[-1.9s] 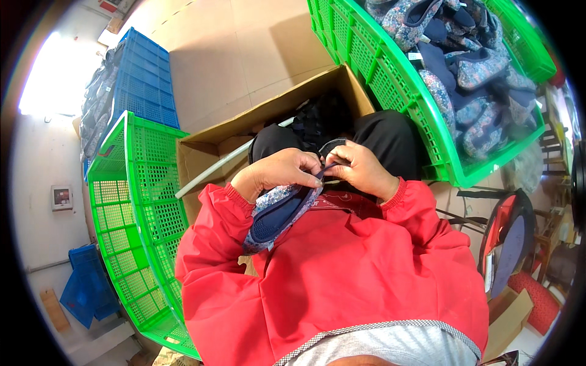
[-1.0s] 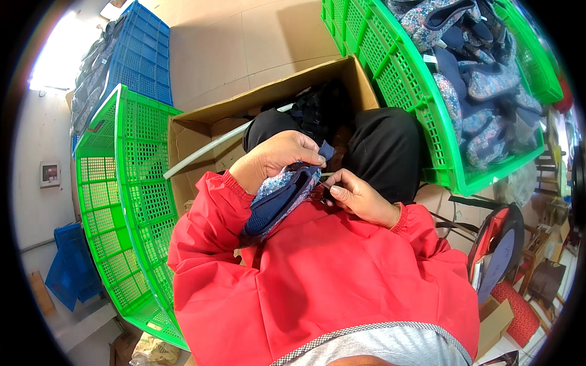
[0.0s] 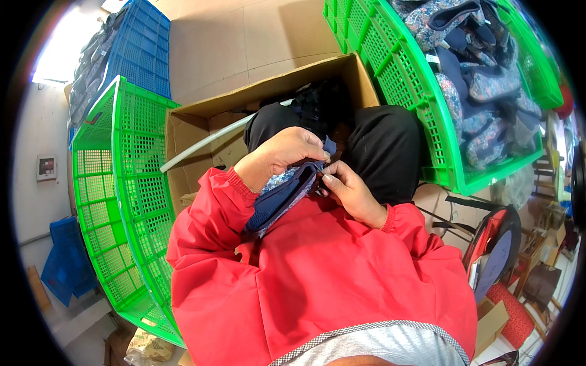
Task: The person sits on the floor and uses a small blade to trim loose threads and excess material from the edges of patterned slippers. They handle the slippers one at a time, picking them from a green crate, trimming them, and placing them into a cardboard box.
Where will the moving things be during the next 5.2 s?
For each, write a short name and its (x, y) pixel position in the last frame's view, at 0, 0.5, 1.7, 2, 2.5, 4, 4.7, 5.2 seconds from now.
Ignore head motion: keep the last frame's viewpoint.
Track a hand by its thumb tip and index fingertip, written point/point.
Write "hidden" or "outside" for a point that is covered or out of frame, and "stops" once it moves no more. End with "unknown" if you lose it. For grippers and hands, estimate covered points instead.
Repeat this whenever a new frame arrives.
navy slipper with floral lining: (282, 193) (283, 195) (280, 189) (275, 195) (273, 162) (302, 205) (297, 177) (276, 165)
small black thread snips: (321, 176) (322, 175) (325, 174) (317, 175) (305, 126) (310, 152) (316, 145) (319, 141)
left hand: (326, 156)/(320, 159) (327, 156)/(322, 159) (296, 136)/(302, 128) (288, 172)/(294, 155) (283, 135)/(271, 139) (287, 189)/(295, 188) (278, 177)/(288, 152) (267, 135)/(268, 128)
right hand: (324, 177)/(324, 180) (324, 175)/(323, 178) (330, 172)/(324, 173) (322, 174)/(317, 170) (287, 144)/(306, 105) (315, 180)/(306, 176) (290, 149)/(289, 146) (305, 157)/(302, 150)

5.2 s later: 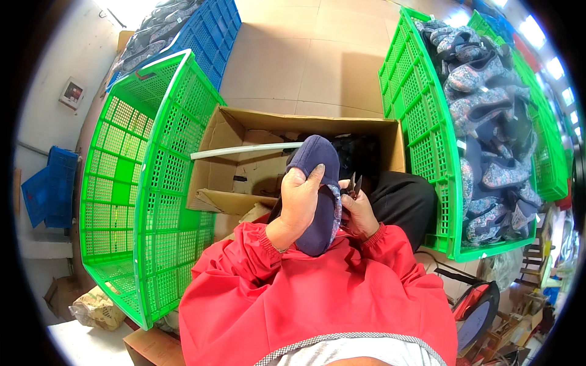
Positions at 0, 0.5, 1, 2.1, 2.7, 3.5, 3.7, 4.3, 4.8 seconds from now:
navy slipper with floral lining: (318, 194) (314, 197) (315, 197) (307, 199) (294, 189) (296, 189) (303, 191) (288, 185) (251, 165)
small black thread snips: (354, 187) (353, 197) (346, 199) (346, 203) (344, 212) (349, 199) (341, 204) (348, 199) (314, 203)
left hand: (320, 167)/(322, 161) (314, 175)/(309, 163) (299, 182)/(292, 170) (283, 198)/(286, 191) (269, 180)/(276, 178) (300, 199)/(299, 181) (296, 193)/(297, 176) (276, 178)/(286, 173) (223, 166)/(237, 147)
right hand: (341, 196)/(339, 189) (335, 199)/(343, 202) (336, 201)/(343, 203) (331, 205)/(336, 200) (330, 218)/(332, 194) (330, 203)/(331, 195) (327, 207)/(328, 204) (333, 198)/(330, 201) (322, 204)/(317, 195)

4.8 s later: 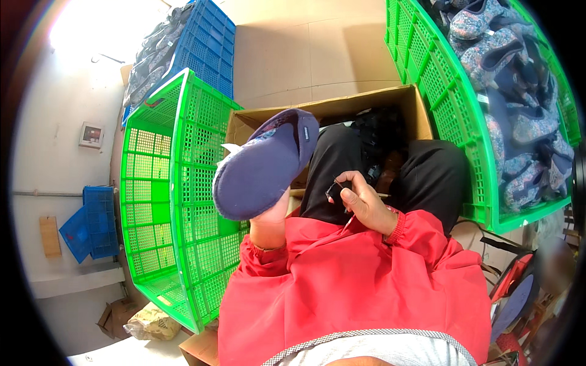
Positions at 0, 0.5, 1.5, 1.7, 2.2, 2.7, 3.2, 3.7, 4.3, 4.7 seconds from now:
navy slipper with floral lining: (264, 167) (290, 159) (284, 156) (287, 157) (290, 157) (288, 158) (291, 158) (292, 158) (306, 164) (312, 164)
small black thread snips: (335, 190) (341, 180) (325, 195) (322, 192) (323, 190) (322, 189) (324, 188) (346, 173) (356, 169) (362, 175)
left hand: (237, 174)/(246, 152) (274, 168)/(279, 143) (258, 166)/(264, 148) (262, 166)/(269, 147) (266, 167)/(276, 147) (263, 168)/(272, 147) (269, 167)/(278, 148) (268, 166)/(280, 146) (283, 160)/(292, 153) (303, 164)/(308, 157)
right hand: (342, 190)/(338, 181) (322, 194)/(319, 176) (326, 201)/(322, 190) (325, 199)/(320, 188) (326, 198)/(321, 186) (327, 196)/(321, 187) (328, 195)/(322, 187) (356, 171)/(351, 166) (348, 170)/(343, 169) (339, 192)/(347, 166)

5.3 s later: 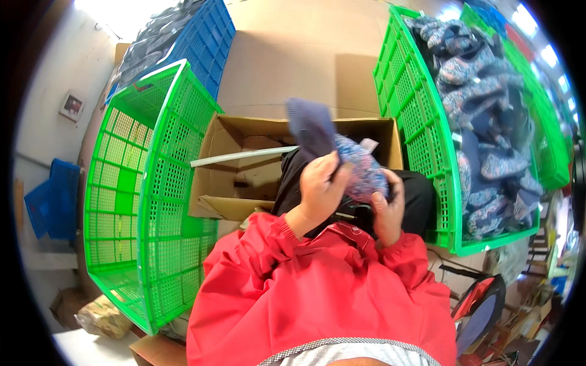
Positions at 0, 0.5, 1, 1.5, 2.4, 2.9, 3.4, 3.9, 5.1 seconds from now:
navy slipper with floral lining: (341, 157) (371, 197) (327, 200) (320, 197) (312, 196) (306, 193) (306, 187) (308, 191) (295, 197)
small black thread snips: hidden hidden (331, 194) (326, 173) (333, 167) (328, 181) (327, 180) (330, 180) (313, 187)
left hand: (349, 167)/(349, 161) (361, 193)/(367, 181) (311, 188)/(310, 190) (305, 183)/(299, 183) (313, 216)/(305, 209) (283, 201)/(282, 193) (303, 203)/(301, 184) (300, 200)/(299, 183) (271, 185)/(273, 181)
right hand: (376, 190)/(380, 173) (388, 202)/(392, 195) (320, 211)/(325, 202) (311, 183)/(315, 184) (313, 177)/(316, 177) (316, 182)/(313, 186) (313, 185)/(307, 180) (327, 193)/(328, 177) (316, 200)/(311, 188)

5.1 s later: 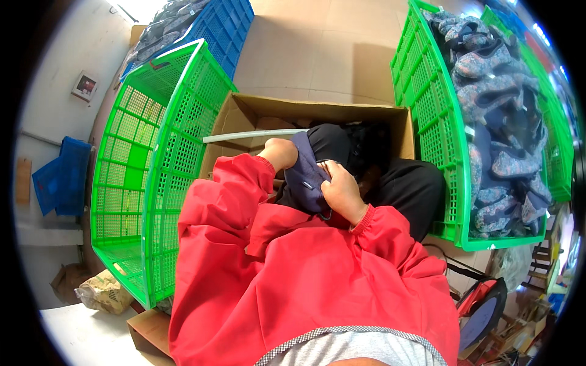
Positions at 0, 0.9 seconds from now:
small black thread snips: (324, 167) (356, 178)
left hand: (283, 163)/(285, 159) (263, 138)/(278, 128)
right hand: (326, 179)/(322, 167) (344, 189)/(338, 184)

